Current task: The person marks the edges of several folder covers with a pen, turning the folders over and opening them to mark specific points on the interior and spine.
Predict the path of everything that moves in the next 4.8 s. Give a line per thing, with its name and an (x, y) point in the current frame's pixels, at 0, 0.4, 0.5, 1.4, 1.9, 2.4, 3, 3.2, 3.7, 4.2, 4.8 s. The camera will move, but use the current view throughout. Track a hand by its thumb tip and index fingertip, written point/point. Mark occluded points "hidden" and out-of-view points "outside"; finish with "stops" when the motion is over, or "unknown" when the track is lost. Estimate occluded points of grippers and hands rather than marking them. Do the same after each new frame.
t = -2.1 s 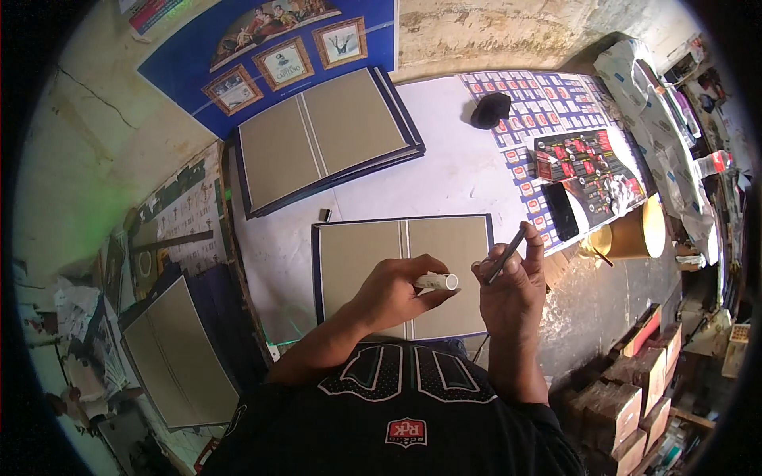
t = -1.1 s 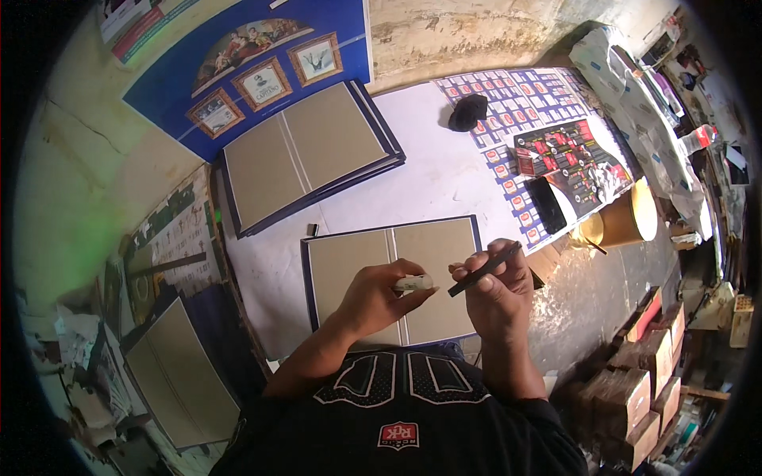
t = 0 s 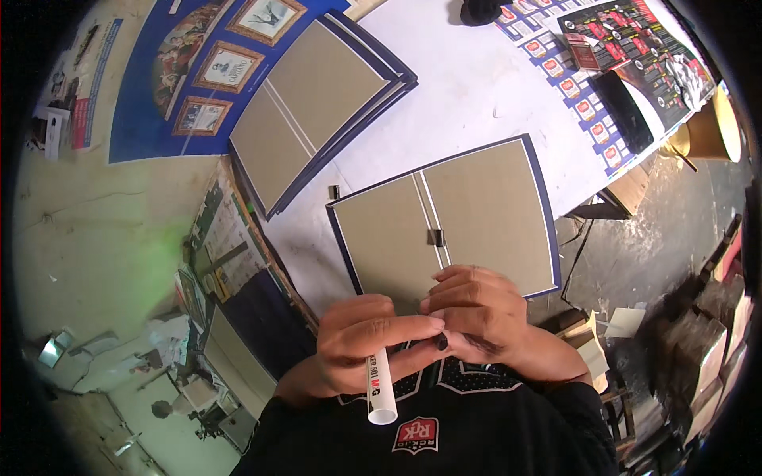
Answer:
white whiteboard marker body: (379, 383) (377, 390) (377, 390) (365, 330) (380, 321) (385, 314) (384, 339) (398, 327) (422, 292) (427, 289) (325, 258)
black marker ink cartridge: (441, 339) (442, 342) (442, 343) (523, 230) (519, 219) (511, 233) (541, 228) (558, 227) (488, 322) (463, 331) hidden
left hand: (437, 347)/(435, 316) (438, 342)/(438, 323) (439, 343)/(439, 323) (427, 310)/(414, 277) (424, 305)/(414, 267) (422, 295)/(409, 263) (421, 294)/(406, 271) (425, 287)/(413, 263) (440, 289)/(433, 252) (438, 289)/(438, 252) (344, 240)/(346, 236)
right hand: (427, 331)/(437, 313) (429, 334)/(437, 315) (428, 336)/(437, 315) (538, 215)/(519, 197) (530, 205)/(505, 190) (535, 216)/(509, 189) (556, 213)/(539, 184) (571, 217)/(557, 183) (482, 322)/(560, 318) (452, 336)/(462, 325) (444, 250)/(445, 222)

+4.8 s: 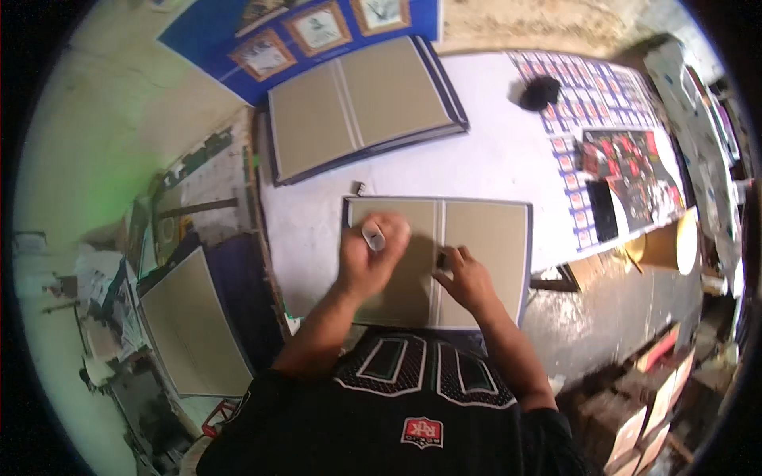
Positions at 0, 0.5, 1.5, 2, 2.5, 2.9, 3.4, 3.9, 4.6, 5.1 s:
white whiteboard marker body: (374, 237) (387, 265) (346, 278) (422, 266) (442, 283) (442, 276) (490, 264) (494, 262) (360, 214) (362, 214)
small black marker end plug: (358, 188) (358, 188) (380, 188) (503, 254) (491, 320) (462, 300) (510, 249) (513, 249) (331, 185) (322, 191)
black marker cap: (443, 259) (443, 259) (443, 259) hidden hidden hidden hidden hidden (439, 257) (429, 253)
left hand: (403, 227)/(402, 225) (401, 241)/(398, 244) (356, 256)/(359, 259) (444, 245)/(440, 248) (466, 263)/(460, 257) (454, 259)/(452, 248) (481, 285)/(486, 272) (486, 282)/(490, 271) (347, 199)/(367, 200) (345, 197)/(364, 199)
right hand: (438, 271)/(446, 249) (441, 268)/(442, 247) (386, 177)/(381, 159) (503, 266)/(527, 228) (491, 328)/(530, 299) (464, 304)/(479, 298) (495, 261)/(520, 229) (505, 259)/(519, 218) (434, 267)/(439, 244) (430, 261)/(431, 240)

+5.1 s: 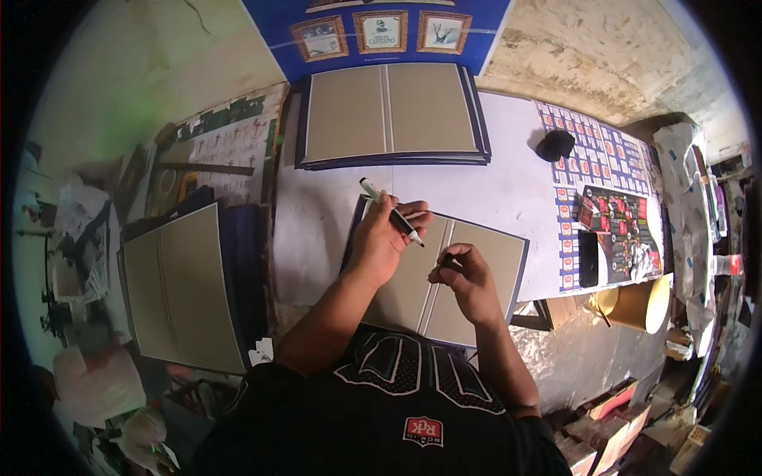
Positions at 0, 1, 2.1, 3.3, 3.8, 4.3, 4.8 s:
white whiteboard marker body: (392, 212) (441, 222) (393, 201) (389, 196) (383, 196) (384, 196) (384, 189)
small black marker end plug: (363, 181) (453, 197) (416, 179) (406, 170) (403, 176) (402, 173) (395, 157)
black marker cap: (446, 261) (376, 243) (377, 277) stops
left hand: (380, 192)/(397, 200) (410, 239)/(393, 224) (397, 258)/(369, 244) stops
right hand: (441, 270)/(445, 251) (431, 235)/(432, 233) (388, 215)/(376, 208) (382, 216)/(377, 203) (377, 212)/(371, 199) (378, 214)/(373, 200) (377, 201)/(375, 192)

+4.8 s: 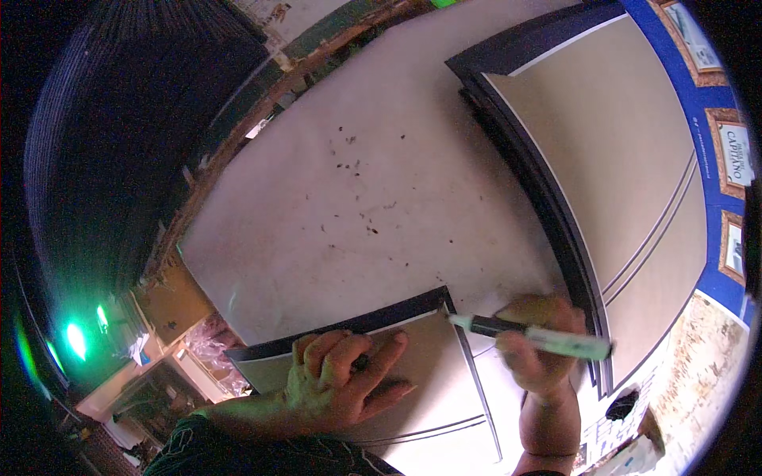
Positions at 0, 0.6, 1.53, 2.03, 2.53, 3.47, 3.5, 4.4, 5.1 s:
white whiteboard marker body: (530, 337) (511, 336) (506, 337) (507, 345) (503, 348) (513, 334) (514, 335) (513, 334) (505, 336)
small black marker end plug: (610, 350) (575, 383) (571, 381) (571, 389) (570, 383) (579, 377) (580, 378) (583, 368) (566, 381)
right hand: (496, 329)/(512, 311) (470, 326)/(495, 314) (465, 325)/(490, 307) (466, 331)/(484, 321) (462, 337)/(476, 318) (473, 327)/(490, 313) stops

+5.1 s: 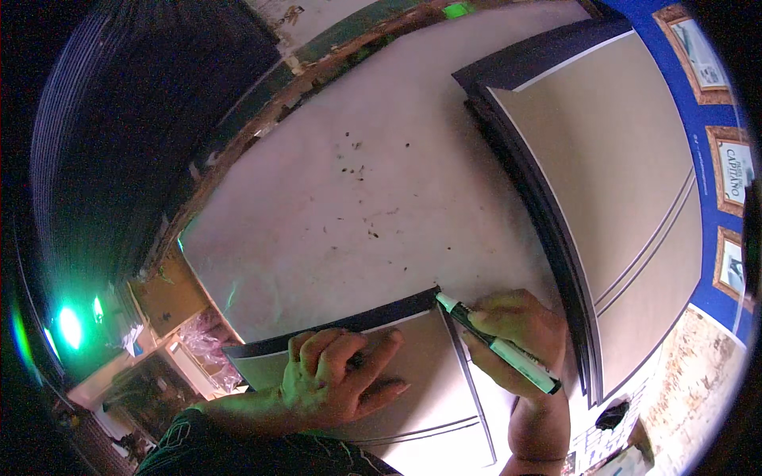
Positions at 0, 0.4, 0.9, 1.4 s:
white whiteboard marker body: (498, 342) (505, 340) (512, 328) (507, 333)
small black marker end plug: (556, 387) (566, 385) (583, 353) (576, 364)

